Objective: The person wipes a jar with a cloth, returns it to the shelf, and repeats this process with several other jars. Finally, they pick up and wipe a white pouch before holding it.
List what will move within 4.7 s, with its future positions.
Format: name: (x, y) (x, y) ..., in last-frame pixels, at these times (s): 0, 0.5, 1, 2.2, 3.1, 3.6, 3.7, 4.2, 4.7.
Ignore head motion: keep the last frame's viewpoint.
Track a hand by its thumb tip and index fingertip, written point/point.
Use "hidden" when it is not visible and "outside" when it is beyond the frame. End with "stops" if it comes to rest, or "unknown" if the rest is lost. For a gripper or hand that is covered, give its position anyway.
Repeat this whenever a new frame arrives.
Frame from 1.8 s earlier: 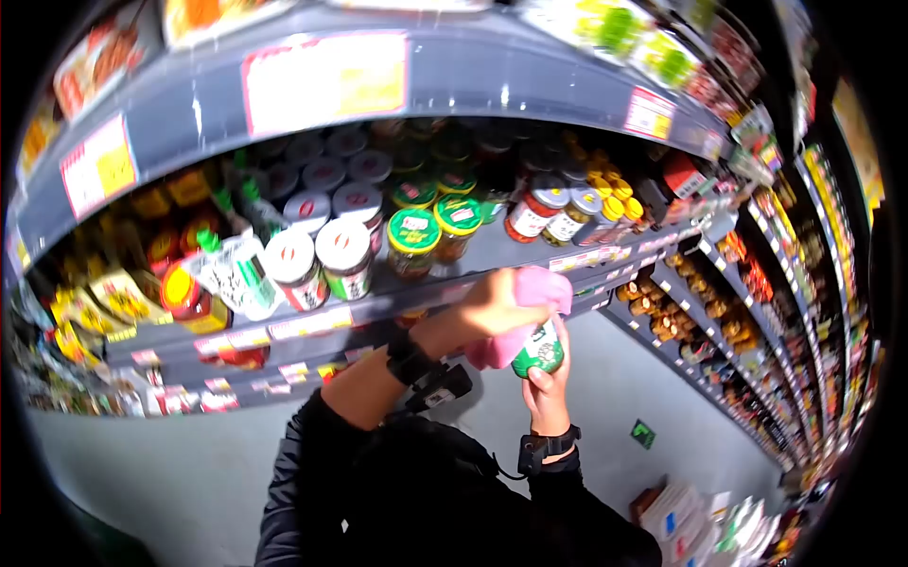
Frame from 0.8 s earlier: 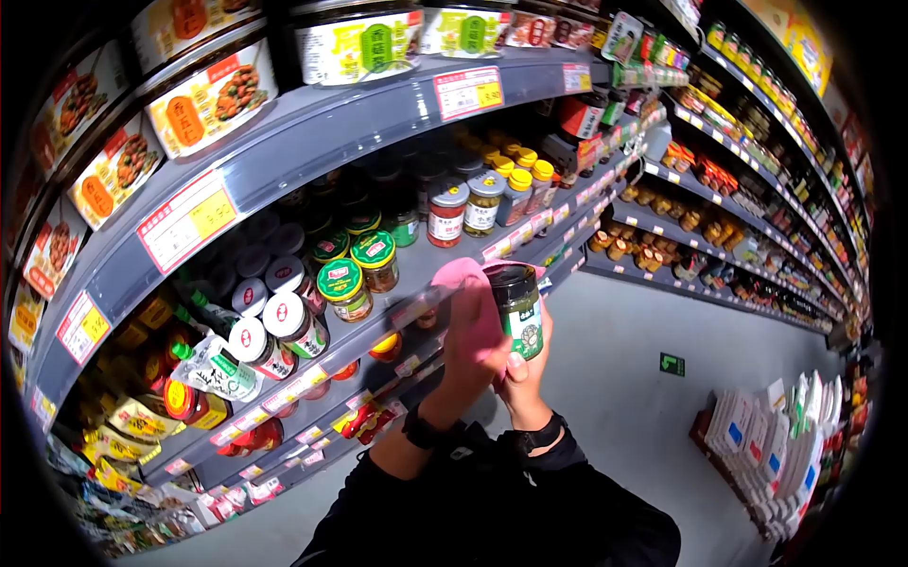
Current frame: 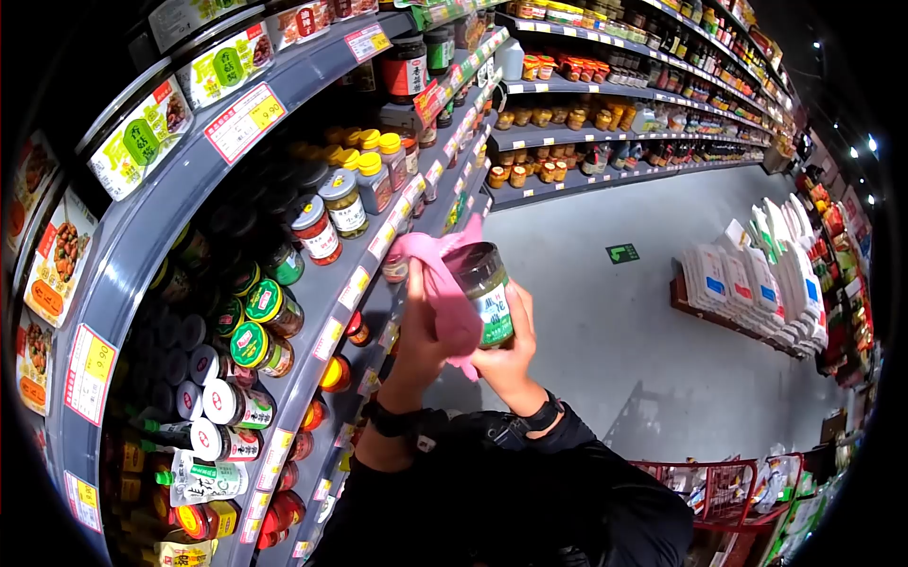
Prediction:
pink cloth: (444, 295) (413, 285) (402, 286) (396, 300) (369, 302) (388, 343) (378, 349) (332, 442) (337, 467)
black-lidded jar with green label: (482, 295) (457, 295) (462, 276) (461, 298) (468, 266) (415, 311) (407, 316) (312, 274) (303, 271)
left hand: (470, 327)/(429, 257) (434, 307)/(428, 265) (377, 257)/(404, 244) (418, 281)/(424, 249) (322, 301)/(385, 301) (369, 317)/(375, 298) (360, 326)/(365, 310) (308, 440)/(303, 421) (315, 468)/(306, 454)
right hand: (459, 332)/(509, 285) (447, 336)/(473, 288) (474, 313)/(476, 258) (502, 286)/(438, 295) (493, 298)/(440, 244) (393, 338)/(400, 285) (385, 338)/(394, 288) (304, 303)/(321, 250) (299, 295)/(317, 251)

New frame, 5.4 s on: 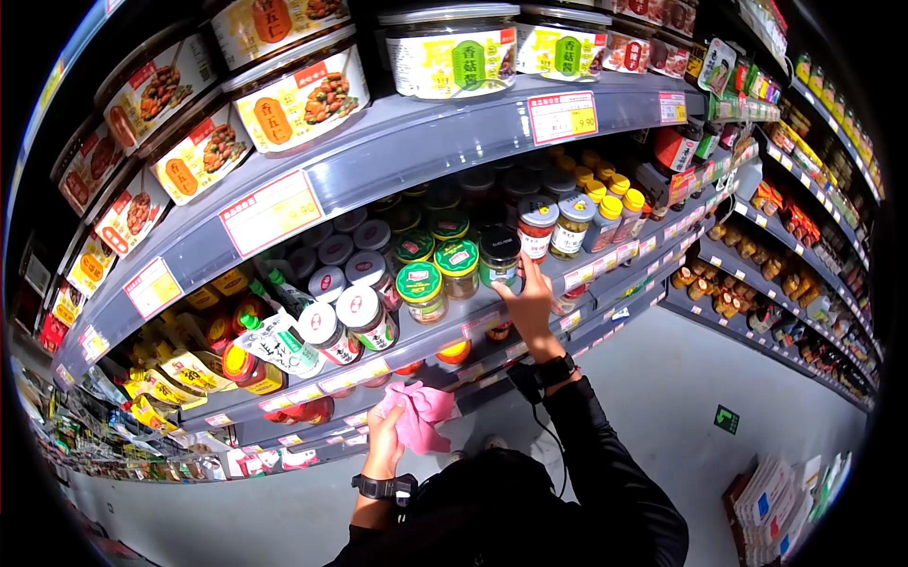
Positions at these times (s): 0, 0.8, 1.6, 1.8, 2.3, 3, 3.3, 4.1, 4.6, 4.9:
pink cloth: (418, 414) (429, 404) (414, 369) (407, 360) (441, 399) (433, 367) (428, 396) (412, 406) (430, 369) (457, 349)
black-lidded jar with green label: (499, 257) (501, 256) (479, 423) (468, 395) (473, 409) (486, 389) (528, 340) (503, 260) stops
left hand: (401, 401)/(405, 388) (400, 411)/(408, 400) (371, 360)/(405, 339) (368, 352)/(404, 331) (457, 413)/(457, 374) (449, 358)/(451, 339) (437, 390)/(431, 372) (417, 396)/(409, 378) (434, 374)/(438, 343) (428, 353)/(462, 340)
right hand: (497, 285)/(523, 253) (484, 275)/(519, 250) (484, 456)/(475, 394) (462, 431)/(469, 370) (452, 427)/(454, 371) (468, 418)/(490, 352) (501, 368)/(535, 310) (490, 283)/(522, 247) (504, 336)/(512, 318) (454, 410)/(451, 394)

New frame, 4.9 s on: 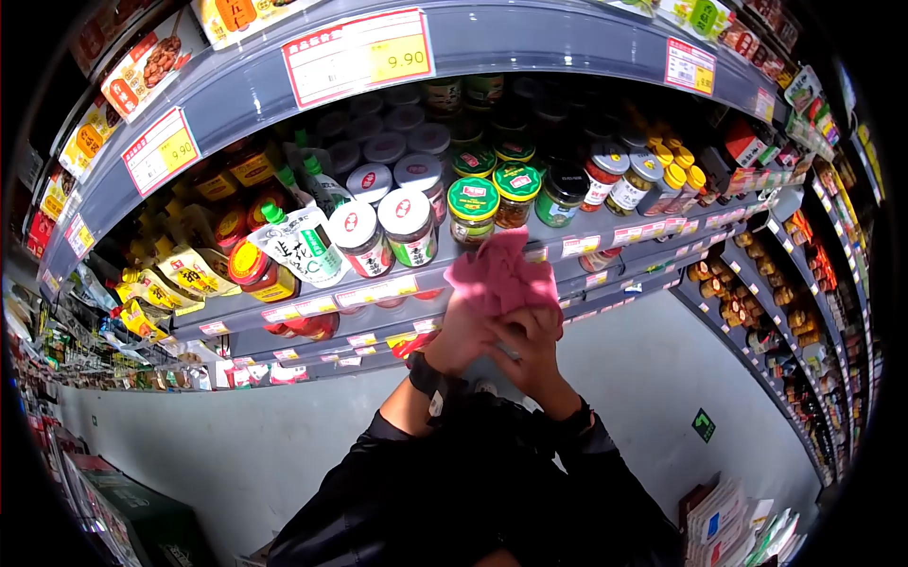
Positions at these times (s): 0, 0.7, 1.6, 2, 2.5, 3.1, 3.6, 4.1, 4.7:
pink cloth: (504, 281) (501, 286) (453, 336) (403, 349) (395, 358) (393, 319) (503, 266) (473, 272) (478, 279)
green-lidded jar with yellow rim: (472, 210) (472, 210) (472, 210) (472, 210) (471, 210) (512, 272) (526, 281) (540, 290) (559, 304)
left hand: (473, 279)/(510, 271) (504, 277)/(520, 255) (468, 318)/(472, 305) (433, 351)/(408, 311) (366, 334)/(397, 317) (367, 328)/(380, 293) (505, 299)/(497, 268) (474, 283)/(486, 256) (469, 254)/(480, 232)
right hand: (490, 348)/(492, 329) (550, 341)/(553, 342) (488, 327)/(491, 308) (482, 245)/(509, 224) (455, 226)/(496, 208) (472, 288)/(525, 242) (471, 337)/(493, 285) (505, 327)/(524, 270) (547, 336)/(547, 273)

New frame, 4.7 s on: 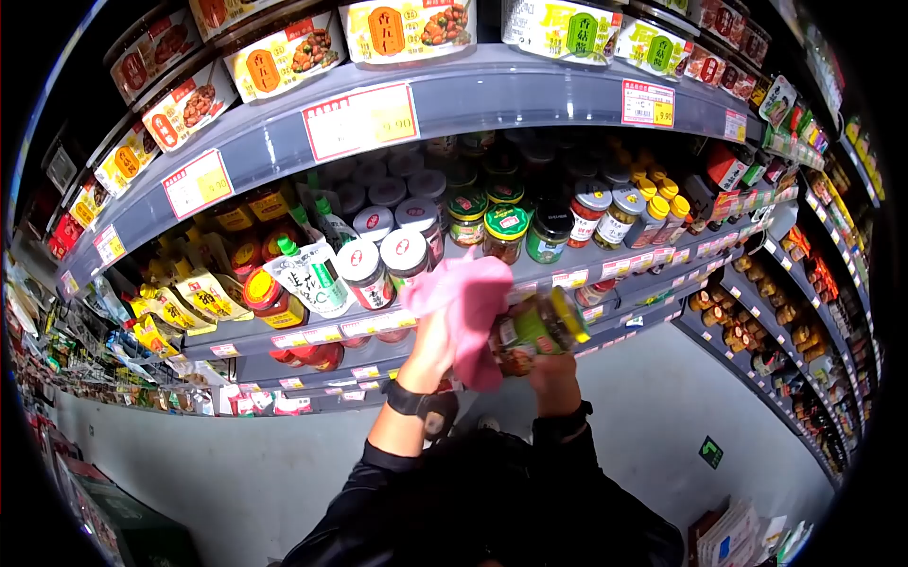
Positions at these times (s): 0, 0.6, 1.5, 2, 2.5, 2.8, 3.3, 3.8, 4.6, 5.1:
pink cloth: (468, 309) (453, 322) (366, 382) (371, 380) (380, 376) (384, 376) (394, 376) (433, 353) (415, 357) (429, 329)
green-lidded jar with yellow rim: (539, 329) (504, 351) (467, 252) stops
green-lidded jar with yellow rim: (505, 232) (505, 232) (505, 232) (505, 232) (507, 231) (509, 232) (551, 228) (473, 377) (449, 391) (452, 363)
left hand: (460, 286)/(471, 268) (469, 327)/(479, 309) (346, 372)/(360, 356) (353, 369)/(367, 354) (364, 365)/(378, 351) unknown
right hand: (529, 358)/(530, 302) (478, 363)/(500, 313) (454, 272)/(485, 234) (502, 249)/(534, 217) (504, 247)/(523, 207) (504, 247)/(521, 204) (549, 238)/(579, 200) (459, 400)/(466, 340) (440, 415)/(442, 359) (435, 409)/(464, 340)

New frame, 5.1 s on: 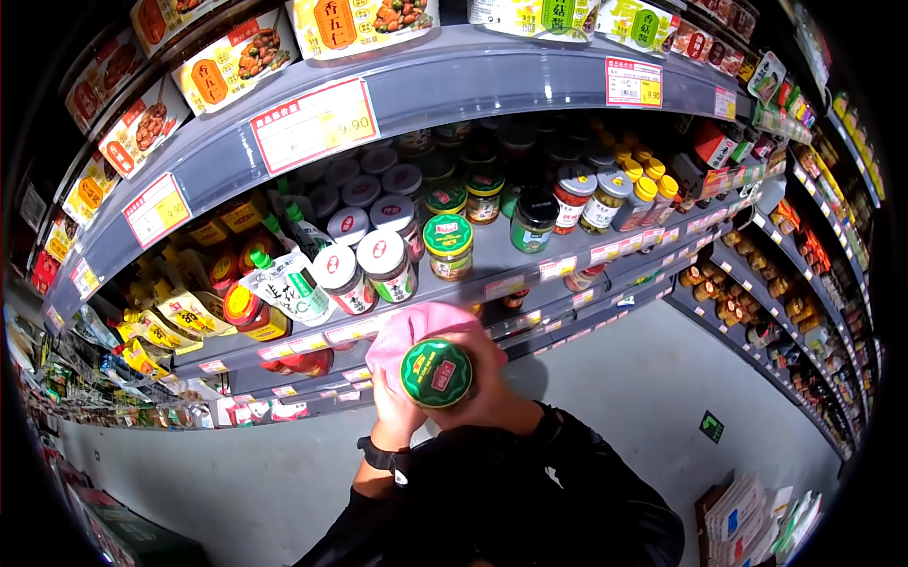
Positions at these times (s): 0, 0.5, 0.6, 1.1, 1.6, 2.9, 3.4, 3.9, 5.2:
pink cloth: (414, 332) (412, 359) (406, 354) (396, 355) (367, 383) (379, 390) (389, 391) (391, 391) (364, 402)
green-lidded jar with yellow rim: (437, 374) (429, 394) (435, 398) (440, 380) (497, 252) (490, 230) stops
left hand: (375, 358)/(417, 336) (429, 370)/(443, 356) (418, 368)/(433, 355) (416, 354)/(413, 342) (365, 377)/(372, 364) (378, 381)/(385, 368) (382, 380)/(391, 364) (387, 382)/(397, 368) (356, 395)/(362, 381)
right hand: (425, 418)/(449, 347) (434, 428)/(417, 371) (435, 422)/(420, 371) (434, 395)/(434, 351) (485, 276)/(502, 219) (483, 252)/(495, 204) (462, 257)/(446, 233) (472, 250)/(462, 217) (507, 92)/(514, 73)

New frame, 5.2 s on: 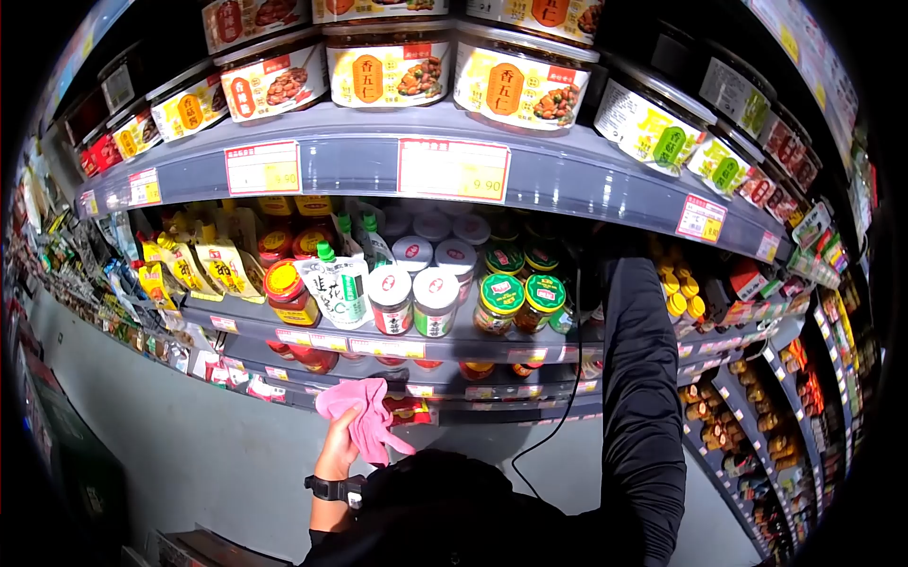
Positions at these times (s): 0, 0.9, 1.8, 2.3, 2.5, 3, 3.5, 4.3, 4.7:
pink cloth: (363, 414) (373, 416) (419, 419) (432, 422) (419, 421) (323, 427) (278, 426) (296, 426) (295, 426)
left hand: (359, 405)/(367, 394) (369, 404)/(381, 398) (424, 410)/(429, 404) (439, 415)/(443, 408) (425, 413)/(431, 407) (327, 421)/(343, 417) (276, 414)/(299, 408) (295, 413)/(311, 417) (295, 416)/(310, 416)
right hand: (589, 184)/(599, 167) (595, 176)/(605, 161) (570, 273)/(564, 236) (568, 311)/(554, 280) (559, 309)/(545, 284) (538, 301)/(539, 267) (538, 302)/(541, 279) (480, 326)/(497, 305) (481, 318)/(503, 292)

